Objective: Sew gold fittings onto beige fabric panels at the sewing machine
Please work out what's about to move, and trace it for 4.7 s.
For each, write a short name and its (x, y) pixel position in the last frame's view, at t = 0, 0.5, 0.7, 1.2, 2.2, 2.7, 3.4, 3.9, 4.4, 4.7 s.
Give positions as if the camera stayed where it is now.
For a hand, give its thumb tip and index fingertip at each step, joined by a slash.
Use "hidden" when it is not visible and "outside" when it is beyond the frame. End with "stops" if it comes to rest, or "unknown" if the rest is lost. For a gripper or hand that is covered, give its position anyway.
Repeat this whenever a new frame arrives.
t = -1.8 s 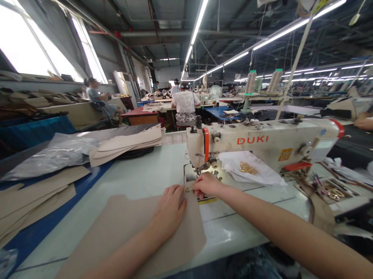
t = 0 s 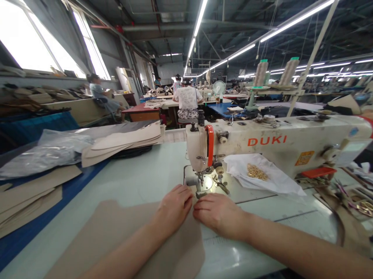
beige fabric panel: (134, 236) (137, 233) (137, 234) (137, 234) (132, 239) (128, 246) (151, 215) (153, 212) (150, 216) (149, 222)
beige loop tab with gold ring: (193, 191) (193, 190) (193, 191) (193, 191) (194, 193) (193, 195) (202, 181) (202, 180) (202, 181) (201, 184)
left hand: (191, 196)/(193, 203) (193, 196)/(194, 203) (193, 196)/(194, 203) (193, 196)/(194, 203) (193, 196)/(194, 203) (191, 200)/(197, 201) (200, 186)/(205, 186) (201, 184)/(205, 185) (200, 186)/(204, 185) (199, 189)/(204, 186)
right hand: (198, 219)/(196, 220) (197, 219)/(195, 220) (197, 218)/(195, 220) (197, 219)/(195, 221) (197, 217)/(196, 219) (198, 213)/(197, 213) (206, 198)/(204, 197) (205, 195)/(203, 195) (205, 196)/(203, 196) (205, 200)/(204, 199)

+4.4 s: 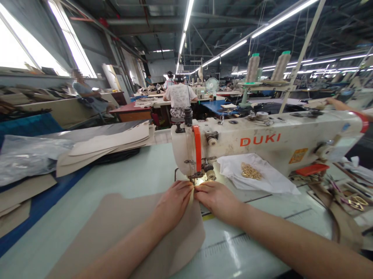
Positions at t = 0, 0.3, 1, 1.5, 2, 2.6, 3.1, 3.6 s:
beige fabric panel: (134, 231) (133, 236) (138, 221) (140, 222) (137, 225) outside (56, 190) (109, 142)
beige loop tab with gold ring: (194, 185) (193, 189) (193, 187) (193, 186) (193, 185) (178, 209) hidden hidden
left hand: (191, 191)/(197, 189) (190, 195)/(196, 190) (191, 194)/(196, 190) (191, 192)/(196, 189) (191, 191)/(196, 188) (171, 243)/(176, 207) outside/(8, 224) (125, 145)/(121, 145)
right hand: (197, 202)/(196, 201) (197, 206)/(197, 205) (197, 204)/(197, 204) (197, 203)/(196, 202) (197, 203)/(196, 203) (193, 223)/(191, 222) (197, 220)/(194, 224) (197, 211)/(196, 219)

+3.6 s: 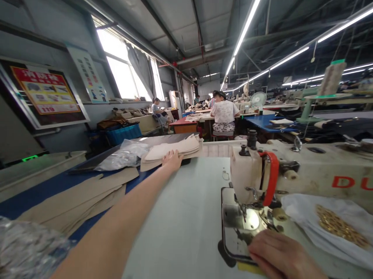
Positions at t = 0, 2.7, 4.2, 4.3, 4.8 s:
beige fabric panel: (76, 198) (177, 271) (177, 240) stops
narrow beige fabric strip: hidden hidden hidden outside (225, 247)
left hand: (183, 153)/(179, 152) outside outside outside (215, 246)/(215, 245)
right hand: (256, 252)/(253, 262) outside/(232, 276) outside outside/(234, 278) (253, 278)/(238, 249)

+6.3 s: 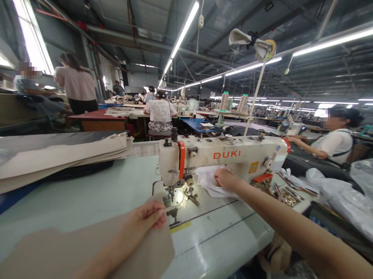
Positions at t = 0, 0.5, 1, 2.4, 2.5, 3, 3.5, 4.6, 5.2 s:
narrow beige fabric strip: (170, 208) (170, 209) (170, 211) (168, 214) (167, 214) (168, 213) (170, 218) (163, 214) (160, 221)
small gold ring fitting: hidden hidden hidden (172, 212) (173, 212) (171, 212) (172, 216) (163, 218) (163, 220)
left hand: (166, 210)/(165, 215) (168, 210)/(167, 214) (168, 211)/(166, 216) (164, 219)/(170, 221) (164, 218)/(169, 222) (164, 218)/(168, 222) (166, 225)/(172, 226) (164, 220)/(162, 215) (156, 229)/(156, 228)
right hand: (213, 182)/(214, 177) (215, 184)/(217, 181) (214, 178)/(214, 179) (172, 213)/(175, 213) (173, 213)/(175, 212) (172, 216)/(170, 215) (174, 219)/(169, 220) (163, 218)/(165, 217) (159, 230)/(164, 223)

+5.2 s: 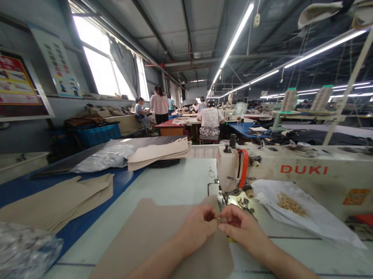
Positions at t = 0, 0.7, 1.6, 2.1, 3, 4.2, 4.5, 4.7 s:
beige fabric panel: (163, 239) (163, 239) (163, 239) (163, 239) (161, 240) (156, 251) stops
narrow beige fabric strip: (219, 219) (221, 218) (221, 215) (222, 214) (219, 215) (219, 211) stops
left hand: (216, 225)/(215, 224) (217, 222)/(214, 221) (218, 218)/(217, 216) (220, 216)/(222, 219) (210, 206)/(212, 198) (214, 215)/(216, 224) stops
right hand: (220, 227)/(223, 222) (226, 221)/(227, 224) (225, 217)/(226, 221) (226, 216)/(226, 223) (226, 217)/(225, 223) (221, 215)/(220, 222) (228, 216)/(223, 220) (227, 220)/(225, 223)

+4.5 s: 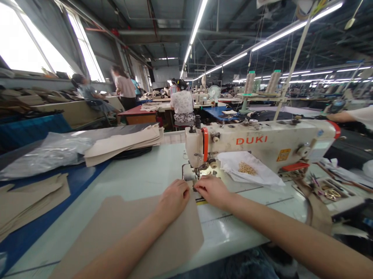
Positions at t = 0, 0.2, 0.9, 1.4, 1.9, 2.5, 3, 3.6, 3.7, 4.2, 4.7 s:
beige fabric panel: (132, 232) (132, 232) (133, 233) (134, 229) (137, 225) (136, 226) (136, 230) (141, 223) (145, 217) (149, 209) (150, 207)
narrow beige fabric strip: (191, 186) (191, 185) (191, 185) (190, 185) (191, 184) (191, 185) (191, 187) (195, 183) (197, 182) (198, 178) (198, 177)
left hand: (186, 190)/(189, 196) (186, 190)/(189, 195) (186, 191)/(190, 195) (188, 191)/(188, 195) (190, 189)/(191, 194) (190, 189)/(191, 194) (189, 190)/(193, 193) (194, 188)/(198, 189) (196, 186)/(200, 186) (196, 180)/(200, 181) (196, 179)/(200, 180)
right hand: (198, 189)/(194, 192) (197, 192)/(195, 195) (204, 200)/(201, 201) (193, 204)/(193, 205) (193, 205)/(193, 207) (193, 205)/(193, 207) (193, 202)/(192, 202) (197, 197)/(198, 197) (200, 194)/(200, 195) (201, 188)/(200, 189) (200, 187)/(199, 188)

